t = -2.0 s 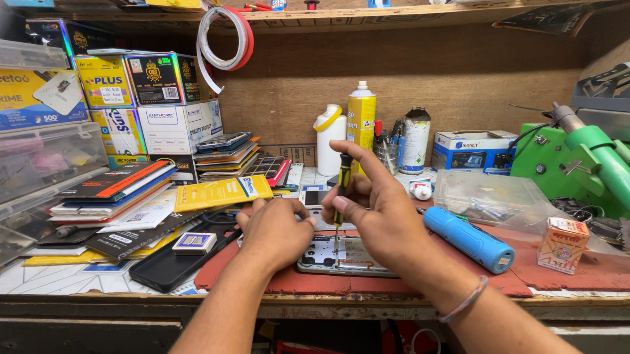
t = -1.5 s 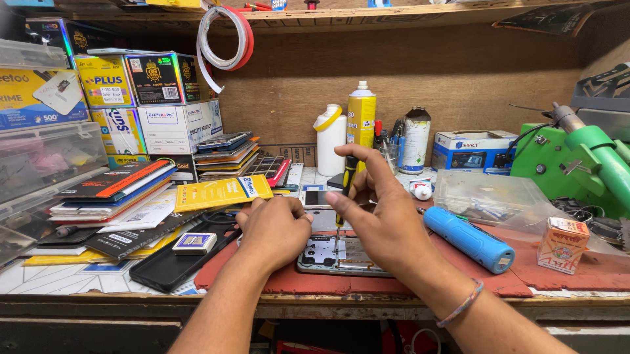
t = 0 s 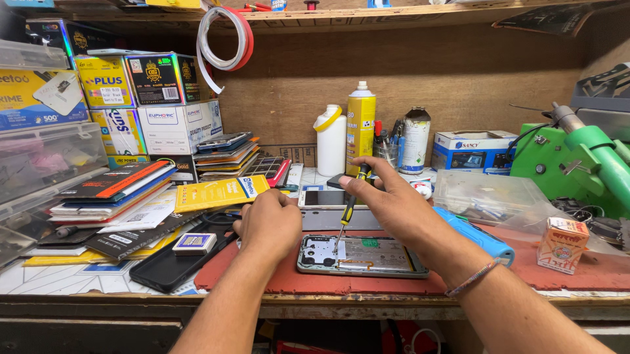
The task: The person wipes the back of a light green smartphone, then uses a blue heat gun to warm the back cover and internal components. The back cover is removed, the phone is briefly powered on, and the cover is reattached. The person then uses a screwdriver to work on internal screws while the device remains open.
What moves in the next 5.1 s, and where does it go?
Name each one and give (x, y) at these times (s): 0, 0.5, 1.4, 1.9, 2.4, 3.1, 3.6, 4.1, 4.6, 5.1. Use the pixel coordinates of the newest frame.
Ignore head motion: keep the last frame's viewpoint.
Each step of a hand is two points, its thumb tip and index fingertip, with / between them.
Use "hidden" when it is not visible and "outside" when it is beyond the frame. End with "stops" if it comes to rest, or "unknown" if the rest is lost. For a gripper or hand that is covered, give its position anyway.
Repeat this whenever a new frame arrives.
yellow and black screwdriver: (351, 202) (351, 201) (360, 191) (359, 195) (370, 186) (352, 193) (340, 188) stops
left hand: (290, 208)/(290, 207) (283, 203)/(279, 201) (316, 240)/(326, 231) (325, 256)/(335, 243) (327, 237)/(324, 229) (323, 229)/(331, 221) (313, 217)/(315, 211) (324, 241)/(325, 231) stops
right hand: (341, 177)/(356, 164) (342, 187)/(355, 161) (360, 190)/(369, 141) (359, 194)/(368, 146) (369, 184)/(384, 140) (349, 190)/(359, 148) (335, 190)/(339, 145) (329, 190)/(336, 146) stops

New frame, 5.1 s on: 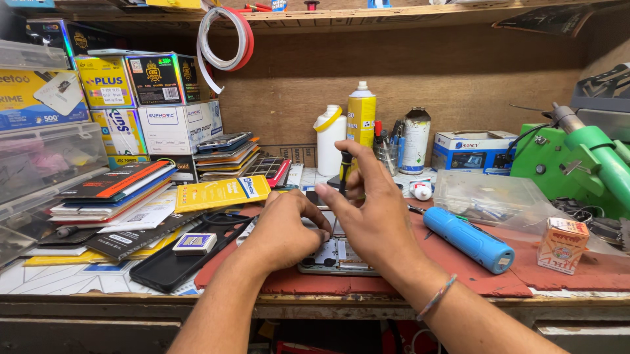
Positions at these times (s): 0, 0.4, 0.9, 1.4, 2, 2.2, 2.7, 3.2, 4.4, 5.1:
yellow and black screwdriver: (342, 190) (346, 190) (351, 188) (361, 183) (377, 179) (377, 179) (381, 180) (380, 181) (347, 208) (336, 208)
left hand: (324, 238)/(328, 233) (326, 241)/(330, 231) (326, 240)/(329, 231) (327, 236)/(330, 231) (333, 250)/(328, 231) (337, 250)/(327, 236) (333, 241)/(328, 232) (329, 219)/(322, 220) (313, 219)/(316, 217) (300, 214)/(306, 209)
right hand: (330, 189)/(340, 144) (346, 189)/(356, 139) (350, 187)/(361, 142) (361, 183)/(376, 139) (378, 178)/(401, 133) (378, 179)/(401, 134) (381, 179)/(404, 138) (381, 179)/(403, 141) (336, 213)/(344, 158) (325, 219)/(322, 163)

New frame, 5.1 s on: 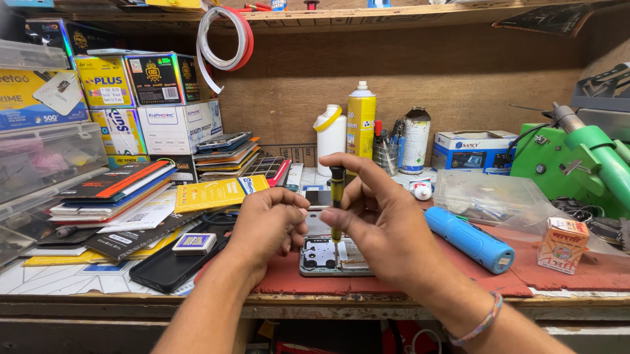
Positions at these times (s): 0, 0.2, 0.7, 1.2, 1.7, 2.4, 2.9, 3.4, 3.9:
yellow and black screwdriver: (337, 208) (339, 207) (340, 207) (341, 205) stops
left hand: (300, 214)/(307, 209) (300, 214)/(306, 208) (286, 207)/(292, 202) (326, 232)/(330, 225) (327, 252)/(332, 249) (325, 263)/(333, 255) stops
right hand: (325, 220)/(322, 163) (332, 214)/(326, 160) (329, 213)/(329, 157) (332, 211)/(333, 157) (336, 207)/(339, 157) (353, 208)/(357, 149) (353, 209)/(356, 150) (351, 211)/(350, 149) (338, 215)/(341, 157)

